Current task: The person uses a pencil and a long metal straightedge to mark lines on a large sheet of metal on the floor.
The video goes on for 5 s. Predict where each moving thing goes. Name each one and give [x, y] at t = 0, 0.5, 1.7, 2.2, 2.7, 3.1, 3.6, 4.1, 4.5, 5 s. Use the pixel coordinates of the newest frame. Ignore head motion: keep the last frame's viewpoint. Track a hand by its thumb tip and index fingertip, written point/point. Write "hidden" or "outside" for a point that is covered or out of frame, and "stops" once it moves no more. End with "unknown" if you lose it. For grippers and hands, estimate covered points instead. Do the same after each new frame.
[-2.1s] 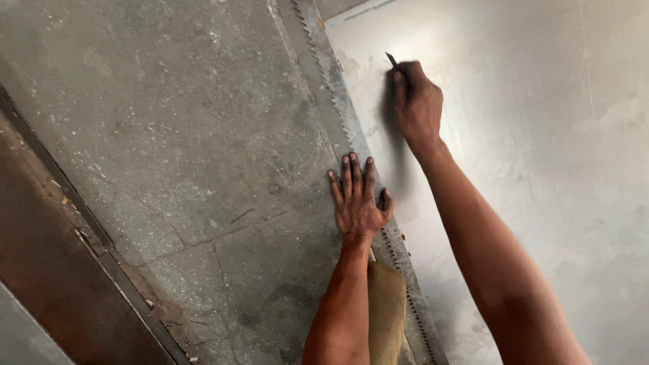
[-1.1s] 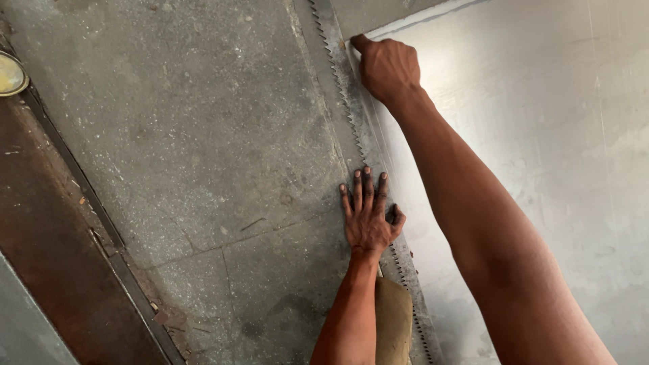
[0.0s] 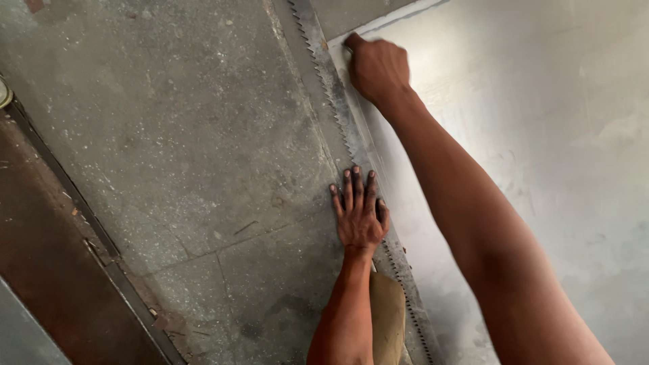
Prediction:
dark pencil-like scriber: [348, 44] [412, 260] outside outside outside outside hidden hidden hidden outside
long toothed saw blade straightedge: [369, 188] [370, 198] [353, 212] [354, 221] [355, 230] [392, 277] [399, 269] [398, 265] [398, 266] [399, 278]
left hand: [377, 200]/[371, 171] [379, 198]/[371, 170] [353, 169]/[340, 156] unknown
right hand: [356, 51]/[349, 40] [425, 282]/[417, 260] outside outside outside outside outside outside outside outside

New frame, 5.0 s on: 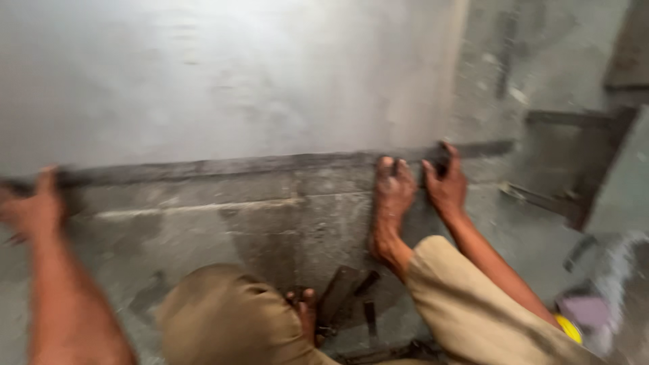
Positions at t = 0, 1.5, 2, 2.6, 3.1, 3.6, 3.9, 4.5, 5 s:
dark pencil-like scriber: [441, 159] [439, 167] [440, 167] [440, 165] [444, 158] [448, 150] [373, 136] [469, 143] [469, 149]
long toothed saw blade straightedge: [152, 173] [191, 175] [187, 176] [150, 175] [168, 166] [149, 173] [151, 173] [184, 176] [195, 178]

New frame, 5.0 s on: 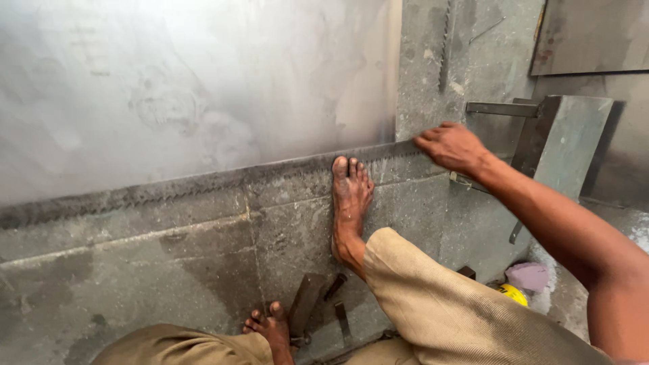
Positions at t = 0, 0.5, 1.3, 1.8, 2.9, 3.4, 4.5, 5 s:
dark pencil-like scriber: [418, 141] [433, 134] [393, 149] [388, 155] [376, 150] [216, 19] outside [233, 177]
long toothed saw blade straightedge: [132, 197] [140, 194] [137, 205] [136, 205] [100, 208] [94, 182] [149, 157] [112, 193]
left hand: [276, 294]/[242, 298] [276, 294]/[244, 294] [267, 296]/[264, 294] [268, 301]/[263, 292] outside outside outside outside
right hand: [423, 143]/[413, 137] [434, 139]/[430, 131] [391, 147]/[394, 144] [385, 151]/[386, 146] [373, 150]/[376, 150] [223, 38]/[213, 25] outside [240, 198]/[228, 172]

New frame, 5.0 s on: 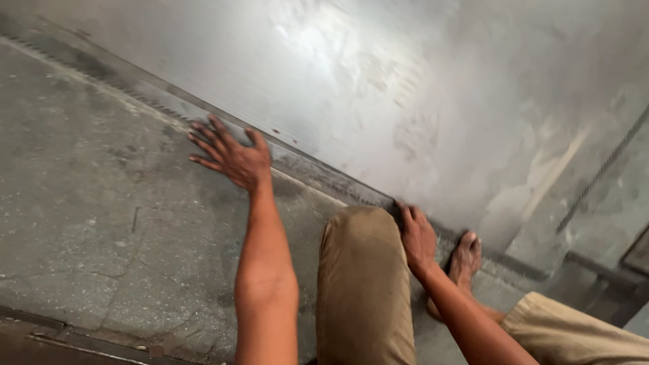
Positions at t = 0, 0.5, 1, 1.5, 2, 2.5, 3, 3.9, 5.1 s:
dark pencil-like scriber: [400, 206] [391, 199] [573, 172] [603, 148] hidden hidden hidden hidden hidden
long toothed saw blade straightedge: [289, 162] [319, 177] [330, 184] [540, 285] stops
L-shaped steel try square: hidden hidden hidden hidden outside outside outside outside [510, 173]
left hand: [245, 127]/[206, 113] [264, 140]/[232, 115] [272, 155]/[238, 113] [324, 120]/[295, 102] [585, 37]/[570, 18] outside outside outside [541, 64]/[558, 41]
right hand: [393, 222]/[399, 200] [381, 212]/[389, 196] [560, 192]/[567, 176] [591, 149]/[609, 145] [593, 116]/[611, 118] [567, 125]/[588, 128] [560, 128]/[579, 130] [581, 119]/[600, 121] [465, 259]/[461, 271]

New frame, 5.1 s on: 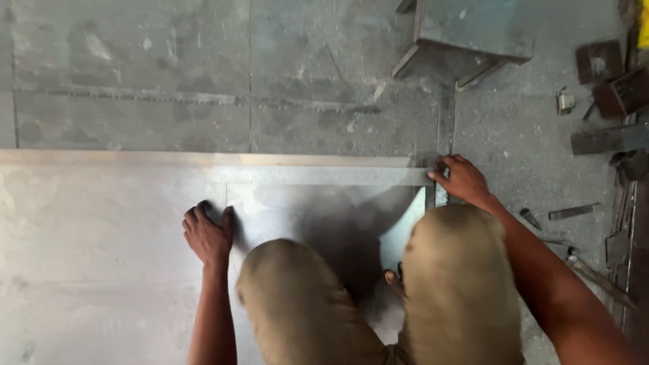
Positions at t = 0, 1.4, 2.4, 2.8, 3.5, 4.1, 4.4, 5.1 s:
dark pencil-like scriber: hidden [436, 184] [437, 188] [436, 186] [430, 152] [336, 104] [278, 143] [271, 161]
L-shaped steel try square: [330, 176] [328, 176] [319, 179] [323, 178] [323, 176] [307, 172] [307, 172] [301, 174]
left hand: [229, 210]/[203, 205] [233, 185]/[215, 163] [228, 197]/[212, 178] [231, 191]/[214, 171] [234, 184]/[214, 162] stops
right hand: [428, 174]/[439, 161] [424, 189]/[428, 173] [424, 189]/[429, 170] [423, 189]/[428, 169] [429, 153]/[428, 136] [340, 107]/[331, 103] [281, 144]/[274, 142] [279, 162]/[273, 160]

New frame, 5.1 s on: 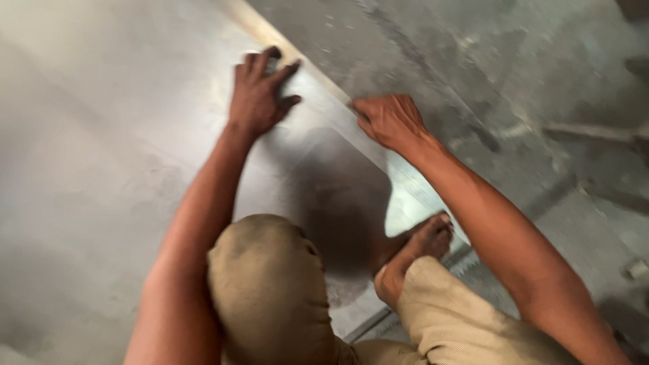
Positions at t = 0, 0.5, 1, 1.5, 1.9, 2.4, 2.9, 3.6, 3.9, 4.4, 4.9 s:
dark pencil-like scriber: [353, 107] [482, 218] [323, 80] [497, 247] [468, 252] [469, 256] [471, 253] [471, 256] [474, 257] [370, 95] [389, 119]
L-shaped steel try square: [370, 147] [375, 150] [376, 152] [376, 151] [378, 156] [376, 155] [383, 159] [375, 157] [376, 156] [376, 149] [370, 146]
left hand: [301, 100]/[298, 62] [296, 105]/[295, 69] [295, 100]/[296, 58] [292, 103]/[295, 66] [287, 103]/[290, 72] [281, 102]/[284, 73] [287, 100]/[296, 67] [281, 104]/[288, 78] [281, 103]/[289, 76] [293, 97]/[300, 63] [291, 100]/[300, 69]
right hand: [360, 116]/[355, 108] [486, 227]/[481, 216] [343, 88]/[322, 78] [507, 261]/[501, 243] [458, 247]/[483, 234] [459, 246]/[481, 233] [459, 243]/[479, 231] [461, 247]/[481, 236] [463, 248]/[484, 236] [375, 103]/[373, 93] [389, 122]/[383, 110]

